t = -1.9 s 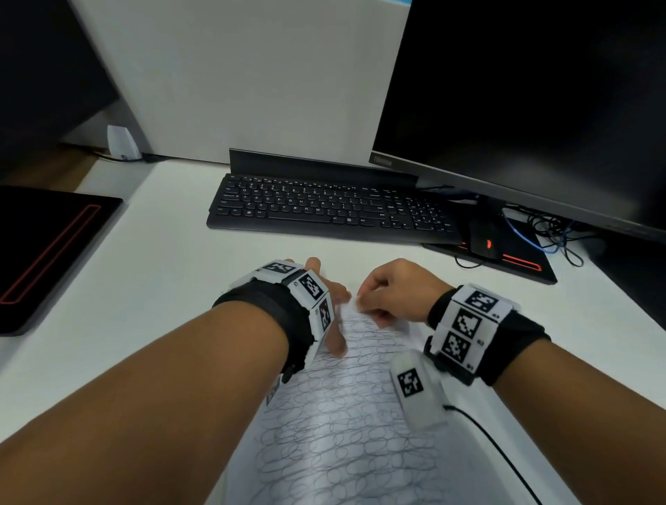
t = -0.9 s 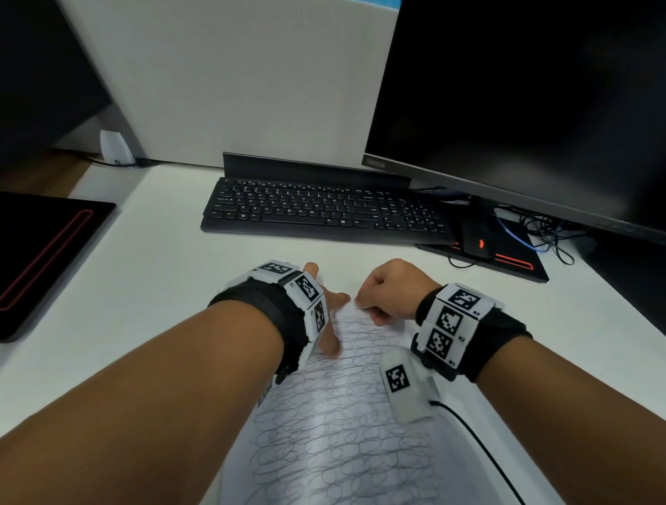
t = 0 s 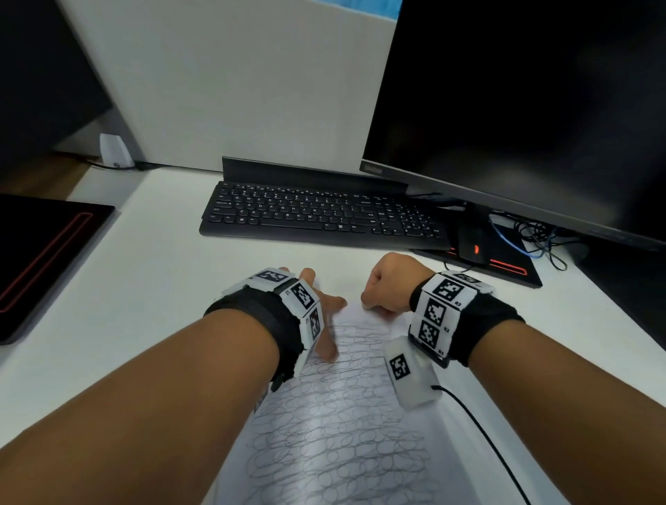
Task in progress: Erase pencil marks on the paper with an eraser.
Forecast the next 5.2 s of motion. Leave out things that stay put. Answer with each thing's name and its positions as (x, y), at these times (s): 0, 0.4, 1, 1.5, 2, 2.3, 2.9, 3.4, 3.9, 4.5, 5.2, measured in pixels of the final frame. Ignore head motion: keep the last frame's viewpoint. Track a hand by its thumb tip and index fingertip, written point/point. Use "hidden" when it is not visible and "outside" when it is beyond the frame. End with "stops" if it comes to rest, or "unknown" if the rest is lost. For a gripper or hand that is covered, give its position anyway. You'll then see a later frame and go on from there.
small white eraser: hidden hidden (374, 297) (376, 298) hidden hidden hidden (385, 298) (380, 305) (377, 319) (382, 315)
left hand: (335, 353)/(344, 302) (336, 356)/(344, 303) (349, 353)/(358, 304) (350, 356)/(358, 300) (350, 355)/(358, 299) (348, 354)/(357, 300) (341, 360)/(358, 298) (364, 356)/(365, 308) (365, 360)/(367, 305) (361, 361)/(369, 298) (360, 357)/(368, 300)
right hand: (361, 300)/(369, 300) (372, 304)/(377, 306) (376, 308)/(366, 306) (367, 308)/(370, 313) (367, 308)/(376, 313) (370, 310)/(373, 307) (373, 315)/(379, 318) (384, 302)/(386, 309) (386, 310)/(382, 310) (384, 318)/(380, 317) (391, 313)/(385, 313)

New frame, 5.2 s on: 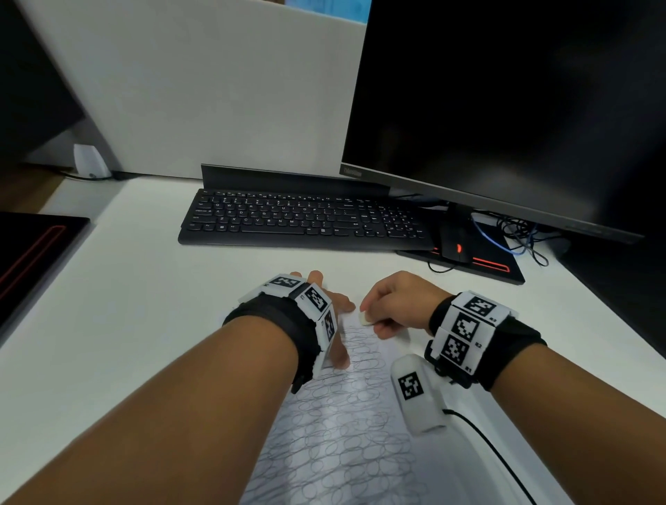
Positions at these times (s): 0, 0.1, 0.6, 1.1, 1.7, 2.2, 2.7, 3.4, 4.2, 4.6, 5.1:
small white eraser: (365, 318) (365, 319) (366, 322) (364, 323) (374, 313) (368, 318) (354, 319) (246, 331) (253, 329) (257, 326) (262, 321)
left hand: (345, 361)/(352, 303) (337, 365)/(353, 305) (360, 368)/(363, 307) (360, 365)/(363, 305) (359, 366)/(363, 301) (349, 361)/(345, 295) (246, 392)/(256, 310) (243, 391)/(247, 318) (245, 389)/(248, 314) (242, 387)/(249, 311) (242, 386)/(251, 309)
right hand: (374, 316)/(368, 315) (372, 320)/(366, 319) (373, 319)/(369, 319) (370, 322)/(365, 320) (379, 314)/(374, 313) (366, 324)/(363, 323) (356, 316)/(354, 315) (247, 324)/(249, 325) (252, 322)/(253, 323) (254, 320)/(255, 320) (258, 314)/(259, 316)

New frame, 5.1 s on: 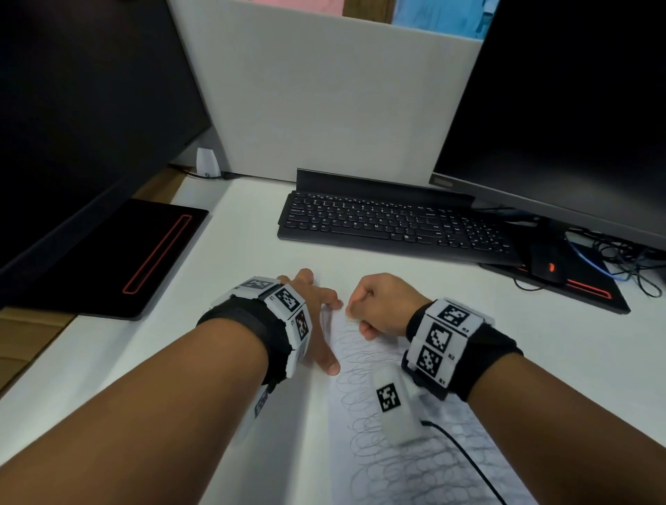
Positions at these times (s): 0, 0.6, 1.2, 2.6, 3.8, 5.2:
small white eraser: (354, 316) (359, 312) hidden hidden (370, 315) (377, 308)
left hand: (337, 372)/(341, 303) (338, 372)/(344, 301) (344, 373)/(349, 303) (343, 371)/(353, 299) (343, 372)/(354, 301) (364, 372)/(365, 308)
right hand: (350, 309)/(351, 310) (359, 305)/(361, 305) (374, 297)/(370, 295) (359, 314)/(359, 315) (371, 313)/(368, 313) (376, 310)/(364, 316)

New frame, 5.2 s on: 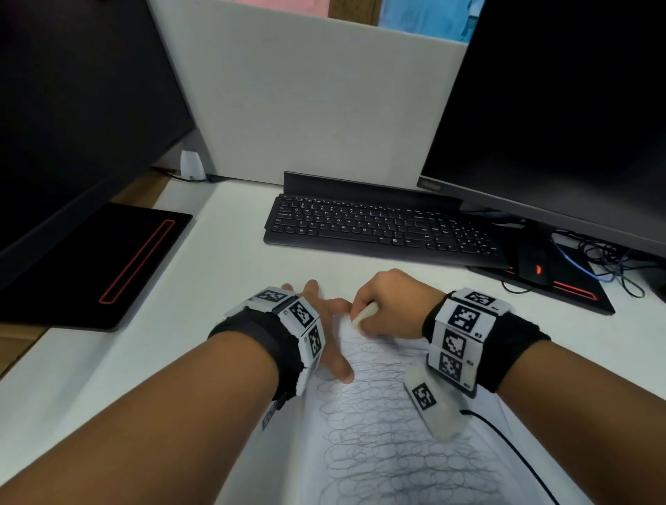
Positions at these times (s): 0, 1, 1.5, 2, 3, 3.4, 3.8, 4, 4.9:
small white eraser: (364, 314) (364, 321) (375, 307) (376, 309) (383, 306) (380, 316) (383, 319) (388, 309) (391, 316)
left hand: (351, 381)/(353, 314) (351, 379)/(353, 312) (350, 377)/(353, 307) (371, 369)/(361, 310) stops
right hand: (363, 316)/(352, 322) (363, 328)/(353, 330) (374, 312)/(364, 314) (379, 320)/(363, 319) (383, 319)/(370, 318) (379, 327)/(368, 326) (383, 331)/(374, 329) (385, 323)/(376, 321) (389, 328)/(381, 327)

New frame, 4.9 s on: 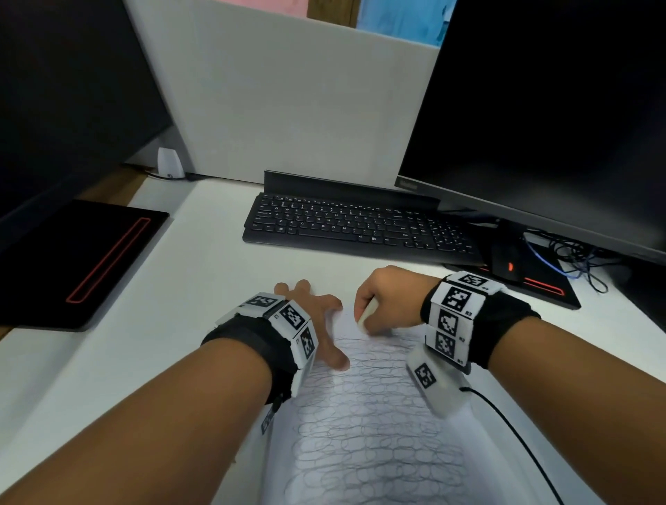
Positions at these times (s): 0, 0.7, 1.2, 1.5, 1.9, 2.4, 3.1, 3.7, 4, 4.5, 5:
small white eraser: (367, 312) (375, 304) (377, 309) (381, 304) (376, 316) (381, 319) (384, 322) (389, 308) (392, 307) (394, 308) (398, 305)
left hand: (349, 366)/(342, 304) (350, 366)/(344, 307) (367, 363)/(361, 307) (368, 362)/(362, 305) (368, 363)/(361, 306) (368, 363)/(361, 305) (369, 362)/(362, 304) (387, 367)/(375, 313) stops
right hand: (365, 323)/(357, 323) (372, 313)/(364, 315) (374, 320)/(366, 317) (377, 316)/(370, 313) (374, 327)/(367, 324) (383, 331)/(374, 328) (386, 331)/(377, 327) (389, 318)/(382, 315) stops

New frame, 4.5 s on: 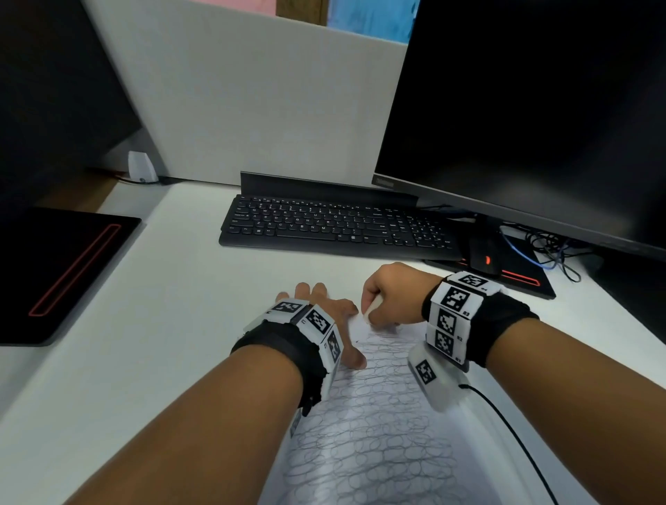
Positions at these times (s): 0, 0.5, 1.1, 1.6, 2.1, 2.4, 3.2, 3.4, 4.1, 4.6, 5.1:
small white eraser: (374, 306) (377, 303) (375, 316) (378, 316) (380, 319) (381, 317) (384, 309) (385, 307) (390, 310) (389, 321) (394, 307)
left hand: (367, 362)/(356, 311) (367, 362)/(356, 310) (366, 362)/(354, 312) (366, 362)/(354, 310) (366, 361)/(354, 308) (367, 361)/(355, 310) (365, 360)/(358, 313) (383, 370)/(367, 323) (381, 370)/(364, 322) (381, 369)/(363, 320) (382, 369)/(370, 317)
right hand: (373, 320)/(364, 319) (374, 317)/(367, 314) (375, 327)/(366, 324) (378, 329)/(370, 325) (381, 332)/(372, 329) (382, 331)/(373, 329) (388, 321)/(377, 319) (386, 321)/(380, 319) (389, 323)/(381, 321) (389, 335)/(382, 331) (394, 322)/(386, 318)

